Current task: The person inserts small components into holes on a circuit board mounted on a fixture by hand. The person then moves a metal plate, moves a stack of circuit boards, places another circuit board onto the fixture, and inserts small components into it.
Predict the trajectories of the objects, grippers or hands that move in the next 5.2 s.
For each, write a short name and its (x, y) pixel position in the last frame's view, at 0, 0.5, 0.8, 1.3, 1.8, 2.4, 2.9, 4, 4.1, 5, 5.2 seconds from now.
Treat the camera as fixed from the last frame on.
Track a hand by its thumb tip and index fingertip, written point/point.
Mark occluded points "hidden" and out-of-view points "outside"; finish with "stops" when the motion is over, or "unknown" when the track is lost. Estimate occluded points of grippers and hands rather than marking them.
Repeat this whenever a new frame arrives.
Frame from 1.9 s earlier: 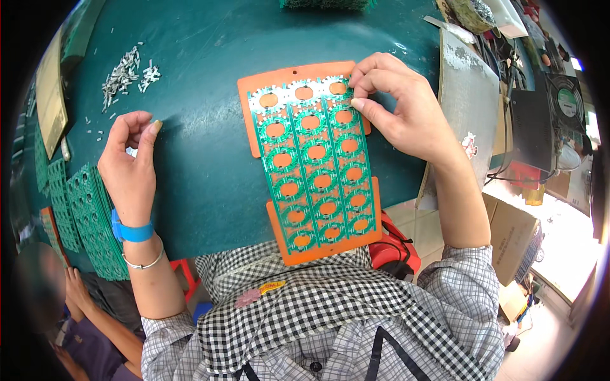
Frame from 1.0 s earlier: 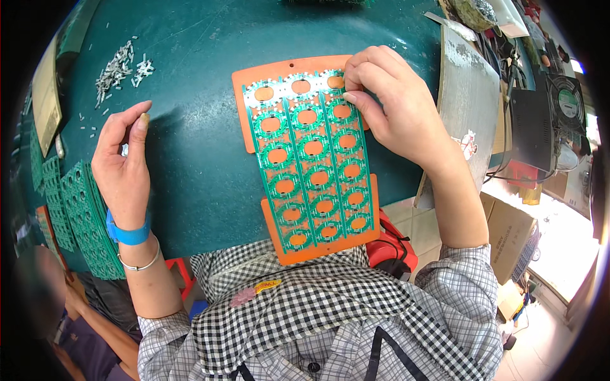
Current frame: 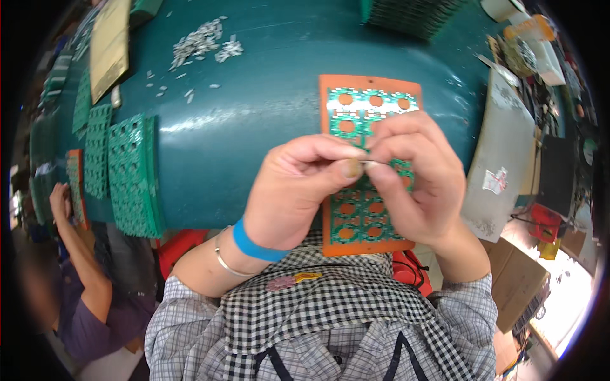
left hand: (356, 170)/(361, 156) (197, 93)/(188, 89) (197, 93)/(190, 94) (252, 111)/(245, 112) (307, 154)/(311, 139) (329, 169)/(337, 152) (351, 188)/(358, 151) (337, 180)/(343, 167) (337, 179)/(343, 166) (348, 186)/(357, 156) (362, 218)/(375, 173)
right hand: (370, 165)/(376, 158) (432, 144)/(439, 142) (420, 141)/(427, 138) (419, 143)/(423, 140) (413, 141)/(414, 133) (415, 145)/(413, 140) (381, 178)/(387, 168) (412, 167)/(416, 158) (414, 167)/(417, 157) (387, 195)/(391, 174) (385, 209)/(387, 199)

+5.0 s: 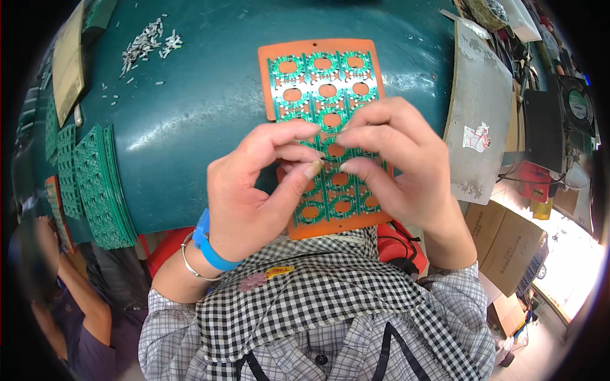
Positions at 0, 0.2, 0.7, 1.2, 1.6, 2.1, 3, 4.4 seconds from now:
left hand: (306, 163)/(309, 128) (326, 196)/(334, 144) (169, 81)/(163, 80) (167, 85)/(164, 74) (207, 107)/(204, 87) (230, 130)/(230, 109) (333, 183)/(349, 149) (275, 166)/(272, 148)
right hand: (353, 167)/(352, 142) (350, 183)/(348, 171) (392, 154)/(398, 151) (393, 160)/(397, 157) (391, 160)/(396, 157) (393, 162)/(396, 157) (361, 189)/(374, 173) (403, 179)/(403, 169)

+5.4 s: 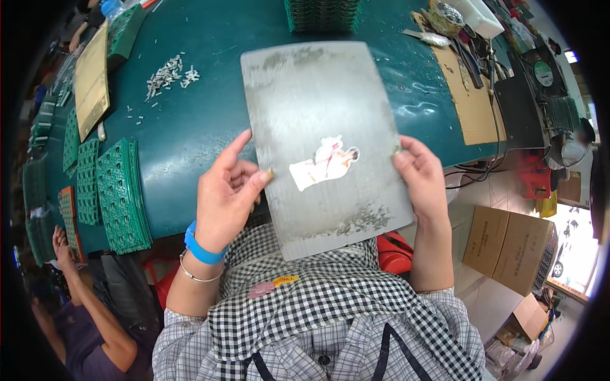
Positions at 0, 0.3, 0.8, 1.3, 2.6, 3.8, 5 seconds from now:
green circuit board panel: (319, 142) (319, 142) (319, 142) (319, 142) outside outside outside
gray metal plate with sticker: (326, 148) (319, 145) (318, 148) (451, 111) (441, 95) stops
left hand: (269, 176)/(250, 137) (269, 165)/(248, 127) (266, 171)/(246, 129) (259, 160)/(254, 153) outside outside (105, 168)/(96, 160)
right hand: (405, 148)/(398, 134) (382, 135)/(387, 112) (385, 138)/(390, 116) (494, 131)/(491, 123) outside outside unknown

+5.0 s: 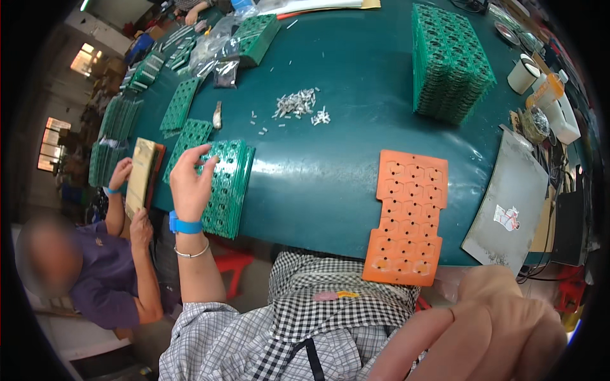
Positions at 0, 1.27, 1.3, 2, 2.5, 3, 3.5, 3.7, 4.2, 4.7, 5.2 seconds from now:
green circuit board panel: (219, 188) (402, 224) (407, 227) (403, 220) stops
handful of small gray components: hidden hidden hidden (302, 103) (300, 119) (351, 166) (379, 189) (381, 188) (388, 195) (376, 191) (366, 185)
left hand: (216, 159)/(208, 148) (345, 229)/(347, 214) (364, 238)/(367, 224) (320, 113)/(312, 112) (293, 108)/(302, 108) (350, 153)/(358, 156) (379, 178)/(388, 179) (382, 185)/(388, 181) (388, 195)/(392, 192) (380, 188)/(389, 191) (369, 176)/(375, 176)

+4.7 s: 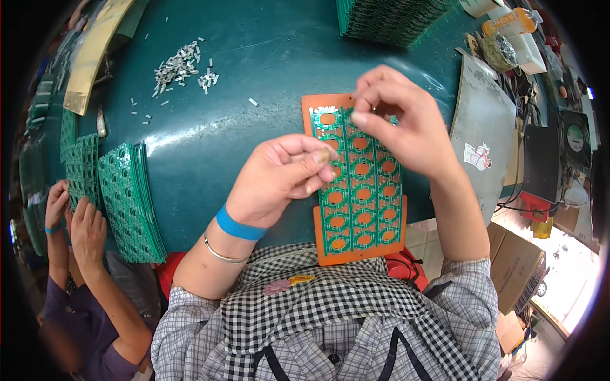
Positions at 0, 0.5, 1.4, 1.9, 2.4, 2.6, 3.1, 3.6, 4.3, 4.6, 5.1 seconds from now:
handful of small gray components: (316, 157) (300, 151) (306, 157) (307, 161) (273, 155) (274, 160) (300, 161) (296, 175) (286, 168) (290, 174) (297, 181)
left hand: (322, 153)/(335, 153) (301, 139)/(310, 136) (296, 141)/(306, 140) (299, 133)/(326, 129) (262, 130)/(283, 124) (265, 135)/(286, 130) (300, 157)/(309, 151) (315, 175)/(325, 158) (275, 161)/(289, 151) (284, 166)/(298, 161) (300, 177)/(303, 176)
right hand: (360, 118)/(365, 115) (341, 105)/(346, 102) (333, 148)/(334, 140) (339, 151)/(337, 144) (343, 127)/(348, 121) (341, 128)/(346, 121) (335, 134)/(335, 125) (339, 160)/(342, 152) (354, 154)/(353, 150) (342, 153)/(346, 149) (341, 174)/(340, 164)

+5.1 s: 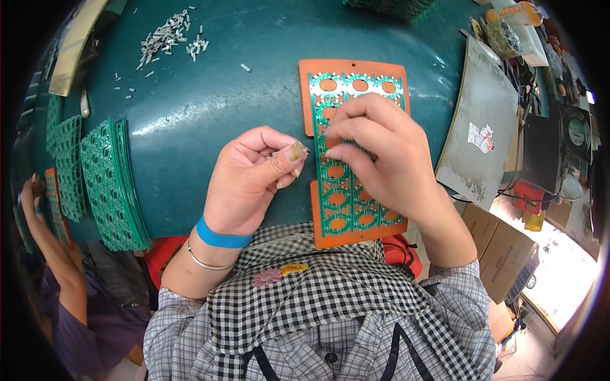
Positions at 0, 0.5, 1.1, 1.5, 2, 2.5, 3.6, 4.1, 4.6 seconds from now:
handful of small gray components: (291, 152) (270, 152) (273, 159) (278, 162) (300, 172) (314, 188) (280, 169) (317, 189) hidden
left hand: (295, 147)/(298, 147) (273, 140)/(286, 116) (273, 149)/(286, 124) (273, 145)/(288, 137) (302, 170)/(298, 137) (310, 182)/(300, 132) (273, 161)/(289, 149) (308, 190)/(318, 178) (270, 168)/(282, 135)
right hand: (340, 147)/(340, 134) (361, 153)/(362, 148) (357, 154)/(358, 151) (346, 161)/(349, 153) (349, 163)/(346, 154) (340, 180)/(345, 176) (346, 197)/(344, 182) (335, 200)/(335, 190) (350, 212)/(356, 205)

